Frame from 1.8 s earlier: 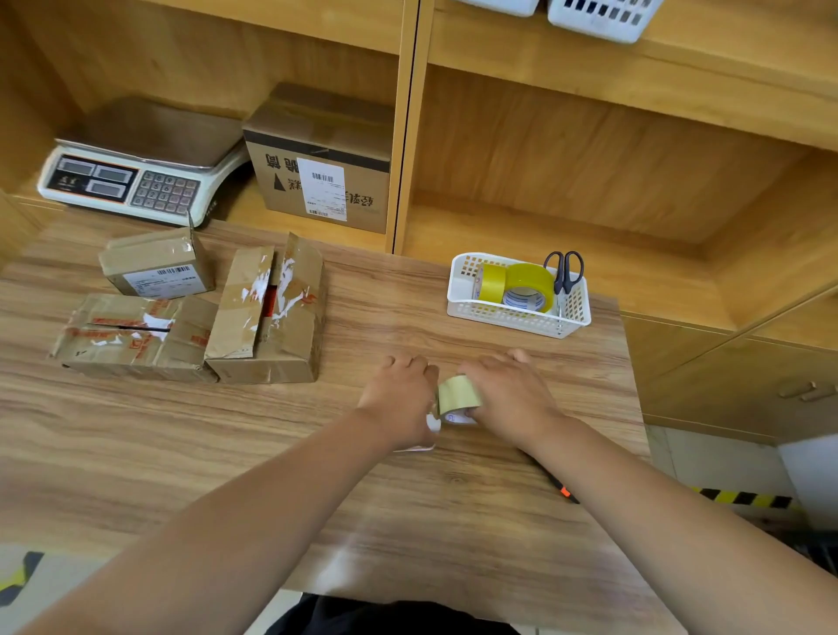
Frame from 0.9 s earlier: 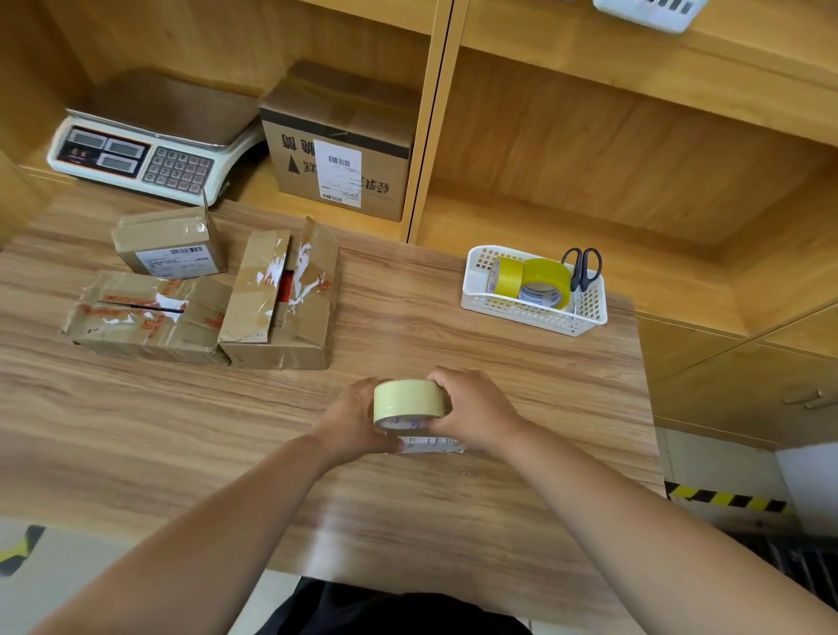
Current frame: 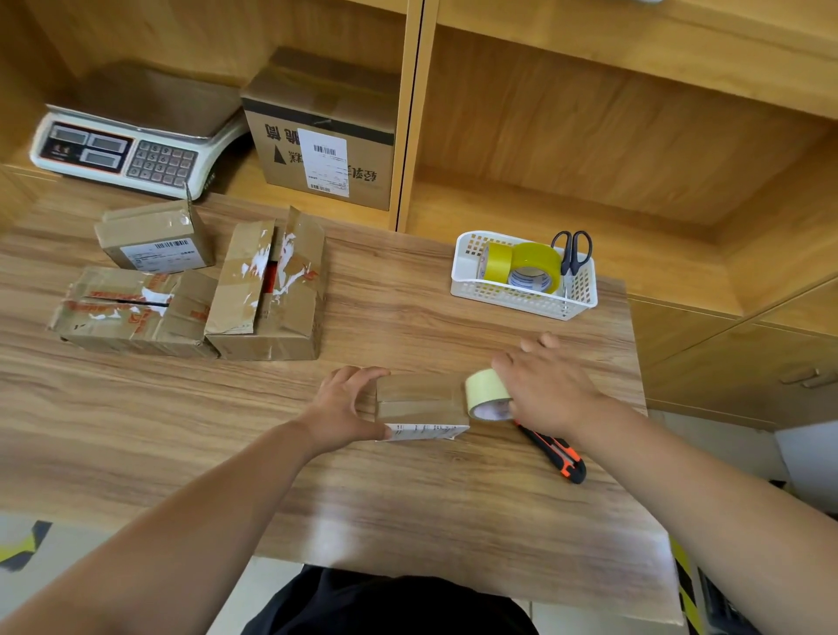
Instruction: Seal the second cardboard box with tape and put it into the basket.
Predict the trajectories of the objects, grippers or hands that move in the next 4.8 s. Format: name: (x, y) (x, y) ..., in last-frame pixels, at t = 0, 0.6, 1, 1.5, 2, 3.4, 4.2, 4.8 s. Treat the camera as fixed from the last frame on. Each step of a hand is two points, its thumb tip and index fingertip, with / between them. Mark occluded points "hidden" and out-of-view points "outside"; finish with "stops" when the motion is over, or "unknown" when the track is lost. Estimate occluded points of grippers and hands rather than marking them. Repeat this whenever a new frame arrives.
small cardboard box with white label: (422, 406) (488, 431) (489, 435) (499, 456) (437, 413) (424, 410) (425, 402) (425, 400)
pale yellowish clear tape roll: (490, 394) (546, 404) (552, 406) (560, 424) (497, 407) (482, 415) (481, 402) (433, 354)
left hand: (394, 432)/(390, 366) (414, 438)/(427, 368) (462, 418)/(511, 361) (464, 448)/(508, 395) (413, 431)/(423, 365) (402, 430)/(404, 364) (460, 424)/(459, 361) (412, 417)/(413, 345)
right hand: (487, 397)/(504, 375) (536, 429)/(574, 400) (539, 427)/(585, 406) (552, 434)/(588, 417) (489, 409)/(511, 376) (512, 411)/(499, 397) (504, 417)/(503, 390) (446, 369)/(442, 343)

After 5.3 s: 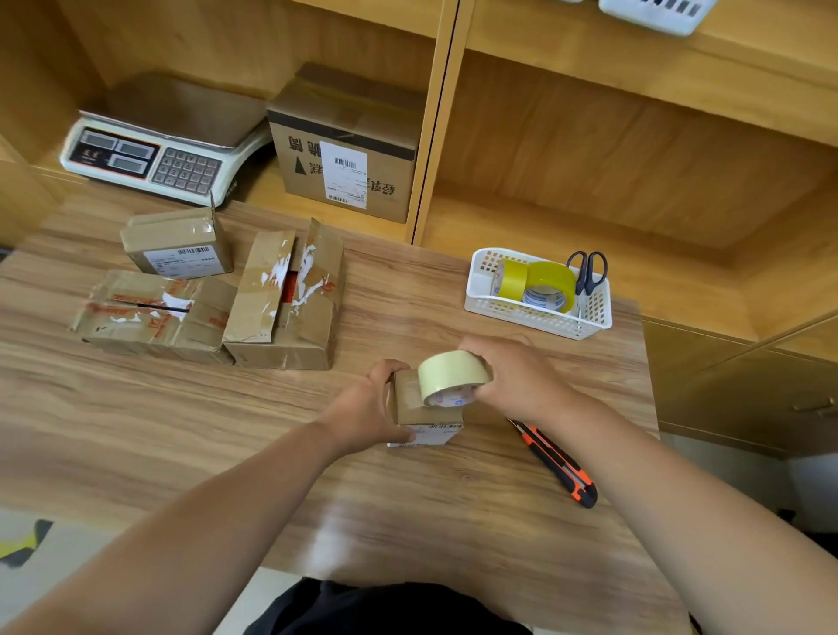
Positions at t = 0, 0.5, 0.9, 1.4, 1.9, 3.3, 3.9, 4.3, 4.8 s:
small cardboard box with white label: (424, 412) (432, 413) (434, 435) (445, 435) (442, 438) (476, 432) stops
pale yellowish clear tape roll: (453, 378) (462, 377) (454, 376) (458, 376) (465, 372) (462, 369) (469, 373) (458, 369) (481, 371)
orange and black utility knife: (553, 461) (553, 461) (553, 461) (553, 461) (553, 461) (542, 470) (520, 454) (535, 453) (520, 446)
left hand: (415, 437)/(406, 364) (433, 448)/(396, 382) (449, 401)/(446, 370) (465, 433)/(437, 359) (458, 412)/(457, 393) (464, 418)/(465, 405) (467, 422)/(464, 408) (464, 417)/(460, 404) (464, 413)/(467, 401)
right hand: (462, 387)/(455, 366) (500, 370)/(454, 334) (497, 375)/(437, 327) (487, 370)/(451, 323) (489, 367)/(463, 316) (512, 465)/(513, 435) (502, 443)/(516, 433) (515, 443)/(532, 439) (499, 438)/(511, 418)

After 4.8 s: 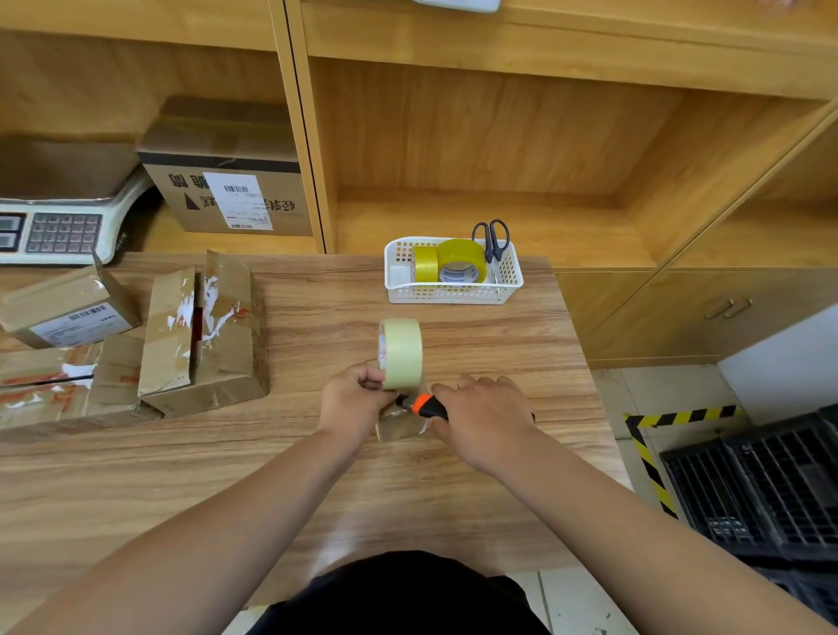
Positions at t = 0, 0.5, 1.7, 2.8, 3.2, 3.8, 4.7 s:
small cardboard box with white label: (403, 416) (403, 416) (403, 416) (398, 398) (399, 394) (404, 384) (404, 384)
pale yellowish clear tape roll: (399, 352) (397, 340) (399, 344) (389, 335) (374, 307) (404, 310) (478, 339)
orange and black utility knife: (431, 407) (428, 396) (480, 415) hidden hidden (478, 428) (526, 391)
left hand: (395, 396)/(393, 384) (393, 381)/(391, 370) (399, 384)/(390, 373) (402, 373)/(394, 363) (392, 350)/(387, 339) (403, 340)/(399, 336) (498, 355)/(496, 358)
right hand: (425, 409)/(436, 388) (422, 399)/(433, 385) (473, 419)/(498, 422) (415, 417)/(400, 390) (421, 414)/(399, 387) (479, 457)/(497, 437) (543, 383)/(532, 399)

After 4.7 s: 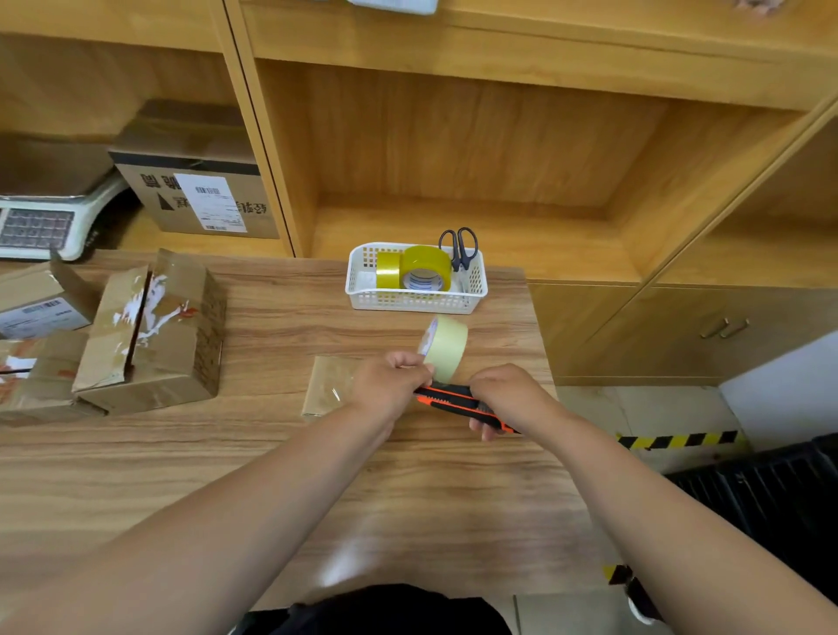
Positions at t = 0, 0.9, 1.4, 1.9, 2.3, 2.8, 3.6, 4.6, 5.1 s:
small cardboard box with white label: (331, 386) (331, 386) (331, 386) (331, 386) (331, 386) (335, 388) (337, 391) (334, 399) (332, 405)
orange and black utility knife: (460, 403) (469, 388) (470, 378) (446, 387) (442, 389) (455, 395) stops
left hand: (431, 364)/(428, 367) (443, 365)/(415, 359) (408, 323)/(416, 325) (358, 307)/(372, 299) (301, 323)/(309, 320) (333, 384)/(306, 347) (338, 411)/(331, 348) (343, 403)/(336, 359) (341, 359)/(327, 365)
right hand: (477, 395)/(465, 412) (489, 376)/(471, 391) (488, 376)/(486, 379) (462, 385)/(451, 380) (477, 374)/(474, 369) (315, 411)/(357, 342) (322, 392)/(346, 356) (329, 372)/(346, 364) (338, 357)/(348, 368)

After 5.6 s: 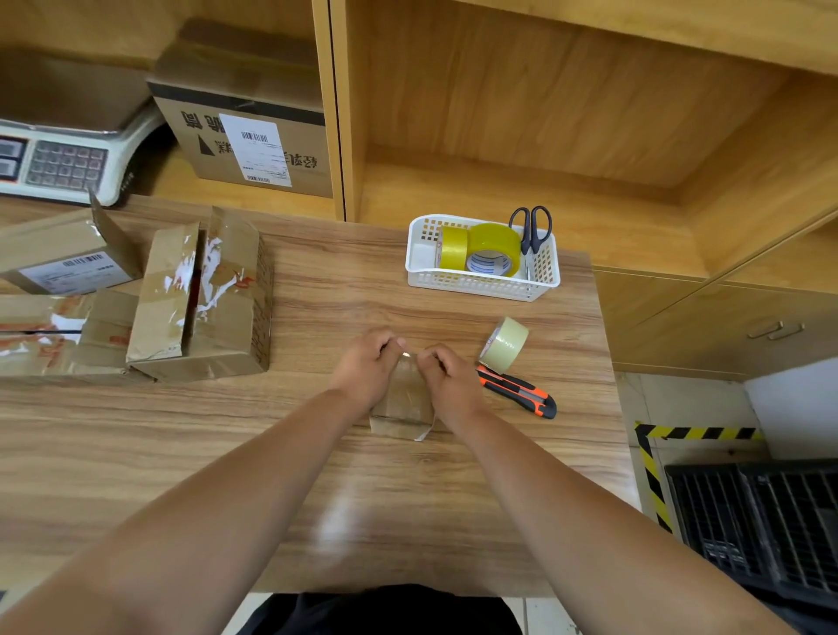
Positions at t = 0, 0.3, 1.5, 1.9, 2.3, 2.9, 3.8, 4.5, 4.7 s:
small cardboard box with white label: (403, 397) (396, 397) (385, 394) (384, 396) (384, 397) (384, 405) (387, 402) (387, 377) (385, 384)
left hand: (400, 338)/(397, 358) (383, 339)/(376, 374) (382, 435)/(372, 333) (385, 409)/(380, 342) (389, 388)/(382, 350) (392, 357)/(377, 353) (388, 351)/(373, 352) (385, 355)/(370, 332) (385, 394)/(366, 334)
right hand: (421, 351)/(418, 365) (422, 351)/(405, 391) (366, 425)/(408, 348) (375, 396)/(404, 357) (383, 375)/(410, 362) (396, 351)/(416, 362) (374, 438)/(420, 342) (387, 378)/(406, 333) (384, 399)/(412, 341)

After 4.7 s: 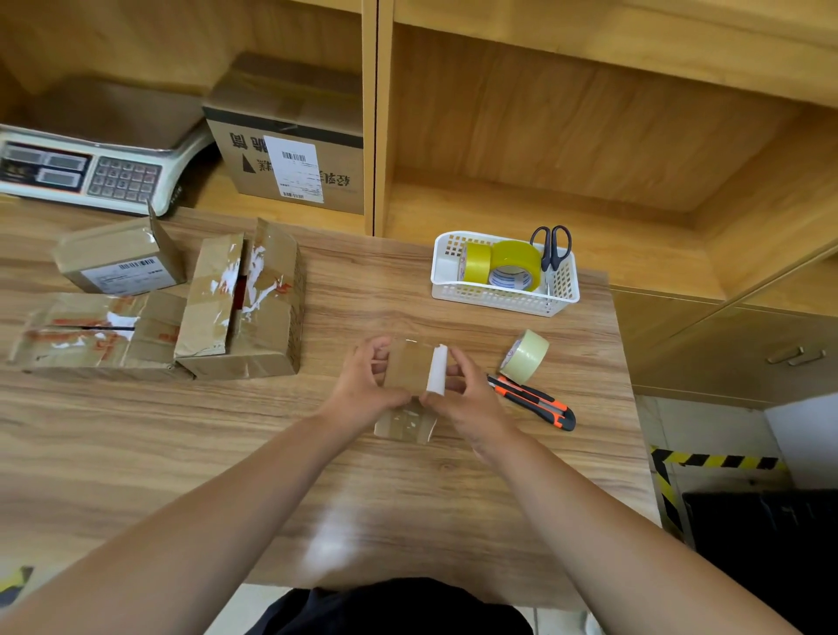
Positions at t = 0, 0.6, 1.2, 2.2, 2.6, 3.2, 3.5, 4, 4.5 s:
small cardboard box with white label: (412, 388) (412, 395) (409, 401) (405, 386) (389, 390) (390, 397) (388, 402) stops
left hand: (415, 395)/(398, 339) (407, 419)/(408, 356) (413, 370)/(408, 355) (382, 371)/(376, 358) (348, 369)/(356, 357) (389, 442)/(350, 368) (384, 452)/(344, 380) (376, 446)/(352, 378) (374, 447)/(353, 381)
right hand: (415, 399)/(439, 347) (403, 414)/(426, 365) (413, 367)/(435, 374) (445, 351)/(435, 365) (424, 381)/(413, 397) (362, 401)/(430, 384) (363, 409)/(435, 388) (428, 380)/(435, 405) (387, 382)/(437, 374)

